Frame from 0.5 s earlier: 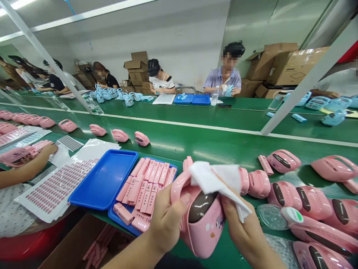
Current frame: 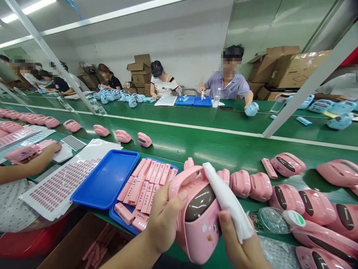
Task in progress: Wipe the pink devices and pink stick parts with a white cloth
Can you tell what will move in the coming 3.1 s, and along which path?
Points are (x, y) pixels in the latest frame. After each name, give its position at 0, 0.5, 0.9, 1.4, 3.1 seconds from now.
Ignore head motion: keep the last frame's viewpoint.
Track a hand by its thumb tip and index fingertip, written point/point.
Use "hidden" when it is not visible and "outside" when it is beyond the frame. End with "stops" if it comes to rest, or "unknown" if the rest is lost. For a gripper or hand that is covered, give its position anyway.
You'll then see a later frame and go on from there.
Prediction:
pink speaker with handle: (197, 214) (192, 214) (200, 216) (200, 221) (197, 181)
white cloth: (228, 200) (218, 199) (227, 190) (242, 209) (220, 210)
left hand: (191, 190)/(201, 171) (193, 184)/(203, 171) (188, 191)/(201, 171) (171, 200)/(190, 171) (184, 165)/(191, 161)
right hand: (218, 211)/(213, 183) (212, 237)/(212, 200) (221, 221)/(219, 195) (220, 238)/(233, 197) (201, 209)/(198, 177)

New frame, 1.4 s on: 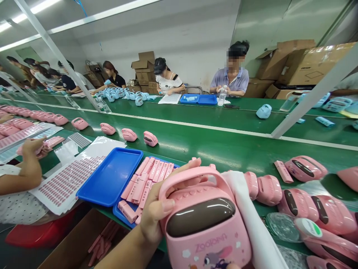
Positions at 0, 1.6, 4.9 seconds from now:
pink speaker with handle: (204, 224) (202, 182) (216, 148)
white cloth: (252, 217) (227, 216) hidden
left hand: (176, 207)/(197, 175) (189, 166)/(196, 162) (153, 148)/(162, 150)
right hand: (227, 247)/(242, 203) (207, 214)/(204, 180) unknown

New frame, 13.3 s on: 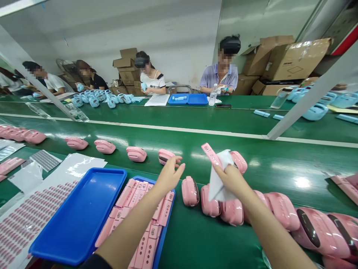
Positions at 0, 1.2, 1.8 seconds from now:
white cloth: (222, 178) hidden outside
pink stick microphone: (213, 157) (231, 187) (231, 187)
pink speaker with handle: (167, 157) (177, 231) hidden
left hand: (184, 163)/(183, 159) (176, 231)/(181, 219) unknown

